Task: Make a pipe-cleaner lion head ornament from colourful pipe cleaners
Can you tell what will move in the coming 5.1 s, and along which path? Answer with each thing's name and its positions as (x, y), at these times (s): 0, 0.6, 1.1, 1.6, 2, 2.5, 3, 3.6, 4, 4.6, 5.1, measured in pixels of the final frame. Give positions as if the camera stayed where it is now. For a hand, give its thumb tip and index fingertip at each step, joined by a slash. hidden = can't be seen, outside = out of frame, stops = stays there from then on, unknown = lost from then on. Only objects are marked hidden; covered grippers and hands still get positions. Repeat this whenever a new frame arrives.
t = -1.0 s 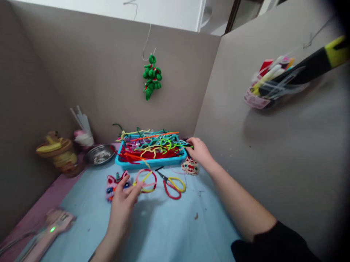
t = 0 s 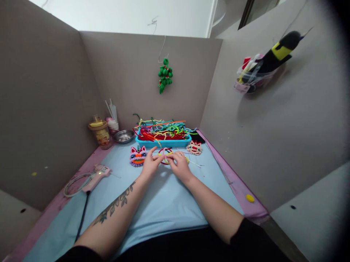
red, pink and yellow pipe-cleaner ring frame: (164, 156) (165, 156) (165, 156) (165, 155) (165, 155) (165, 155) (165, 155) (166, 157) (166, 158) (167, 158) (168, 164)

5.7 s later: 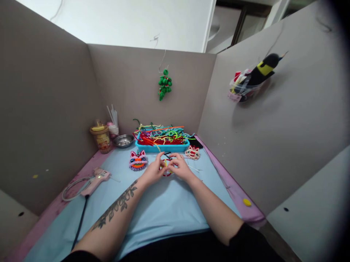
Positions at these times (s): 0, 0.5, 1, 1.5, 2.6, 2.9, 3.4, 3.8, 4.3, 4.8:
red, pink and yellow pipe-cleaner ring frame: (166, 167) (168, 161) (166, 159) (164, 162) (164, 161) (165, 161) (166, 161) (166, 162) (164, 159) (165, 159)
left hand: (168, 168)/(166, 153) (167, 162)/(162, 153) (166, 162)/(161, 153) (165, 160)/(158, 152) (166, 161)/(159, 154) (166, 162)/(159, 155) (166, 161)/(160, 153) (162, 158)/(156, 150) (165, 159)/(156, 152) (166, 160)/(157, 152)
right hand: (169, 166)/(169, 168) (172, 158)/(171, 161) (168, 162)/(167, 166) (169, 160)/(168, 159) (169, 162)/(166, 160) (169, 163)/(167, 163) (168, 161)/(169, 166) (169, 160)/(168, 164) stops

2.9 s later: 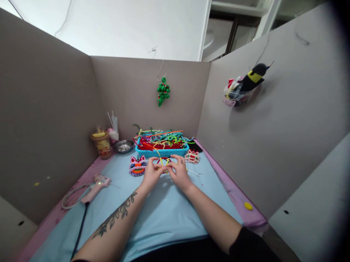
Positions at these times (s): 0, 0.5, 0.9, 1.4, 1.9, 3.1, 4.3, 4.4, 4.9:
left hand: (166, 167)/(159, 160) (166, 166)/(160, 157) (161, 163)/(156, 154) (165, 164)/(156, 157) (166, 165)/(157, 157) (164, 167)/(161, 159) (162, 165)/(160, 159) (162, 166)/(161, 161) (157, 159)/(154, 155)

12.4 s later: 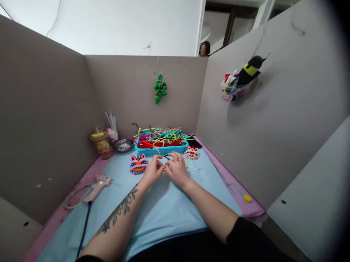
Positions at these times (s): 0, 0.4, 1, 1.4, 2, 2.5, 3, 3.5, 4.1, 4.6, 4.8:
left hand: (164, 167)/(163, 159) (165, 167)/(164, 160) (165, 165)/(161, 160) (165, 166)/(162, 160) (165, 168)/(164, 162) (166, 165)/(163, 161) (167, 165)/(162, 161) (161, 169)/(161, 163) (167, 167)/(166, 170) stops

